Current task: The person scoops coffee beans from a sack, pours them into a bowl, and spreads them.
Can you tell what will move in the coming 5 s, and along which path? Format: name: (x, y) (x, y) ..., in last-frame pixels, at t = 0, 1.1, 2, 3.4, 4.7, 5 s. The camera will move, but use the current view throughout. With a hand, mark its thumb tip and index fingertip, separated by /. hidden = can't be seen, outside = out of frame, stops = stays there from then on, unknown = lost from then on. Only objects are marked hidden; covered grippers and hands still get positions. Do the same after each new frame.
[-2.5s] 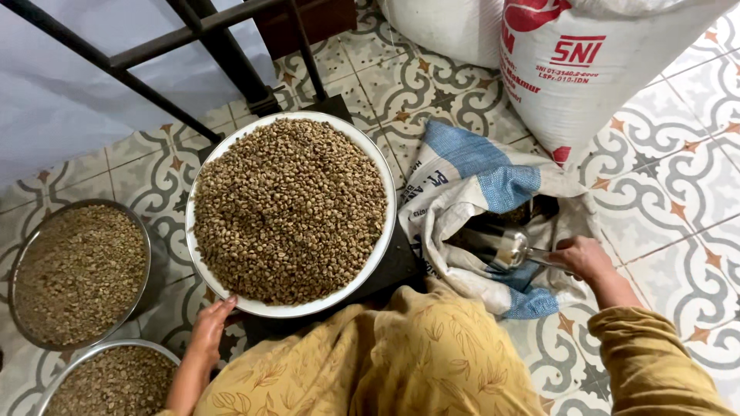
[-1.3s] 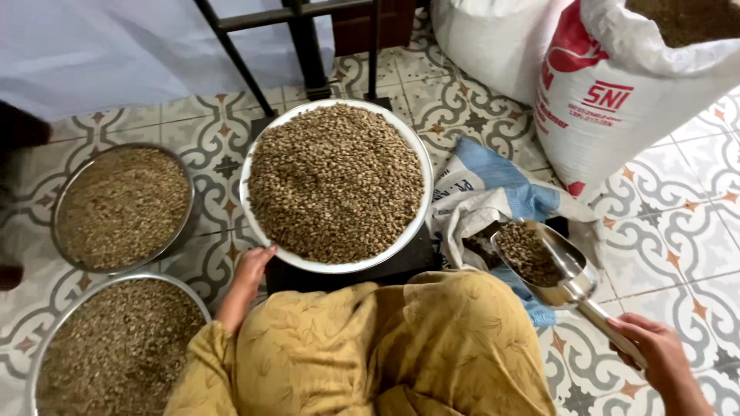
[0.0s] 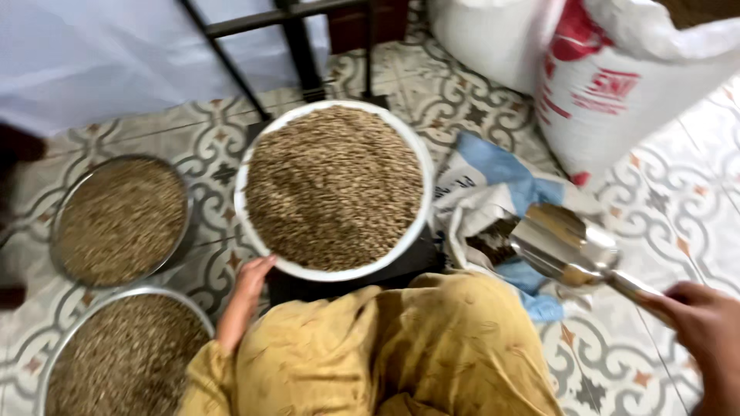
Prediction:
metal scoop: (572, 248) hidden (560, 275) (508, 176) hidden (533, 256)
left hand: (270, 264)/(278, 258) (253, 271)/(259, 275) (270, 255)/(264, 273) (263, 254)/(261, 264) (247, 275)/(248, 271) (255, 267)/(258, 267)
right hand: (639, 288)/(657, 306) (493, 244)/(498, 239) (619, 336)/(614, 341) (581, 232)/(582, 226) (526, 251)/(528, 249) (558, 305)/(563, 291)

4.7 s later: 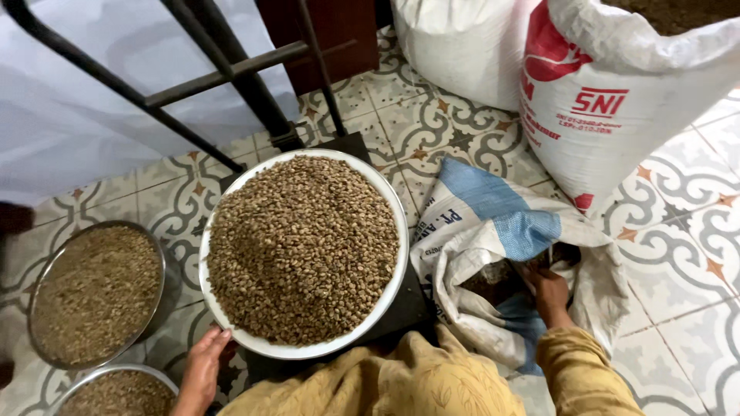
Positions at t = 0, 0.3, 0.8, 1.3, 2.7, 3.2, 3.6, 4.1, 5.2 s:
metal scoop: hidden (530, 282) (495, 270) (290, 242) (570, 265) (558, 275) (536, 288) (515, 291) (345, 217)
left hand: (228, 333)/(231, 327) (237, 323)/(242, 322) (248, 310)/(247, 313) (247, 311)/(245, 319) (240, 327)/(238, 316) (230, 335)/(234, 330) (226, 338)/(227, 328) (228, 333)/(229, 326) (255, 317)/(255, 311)
right hand: (523, 276)/(526, 273) (563, 336)/(566, 319) (589, 324)/(572, 312) (360, 242)/(381, 239) (597, 274)/(611, 276) (605, 268)/(622, 265) (595, 287)/(604, 287) (560, 319)/(561, 321) (412, 225)/(433, 222)

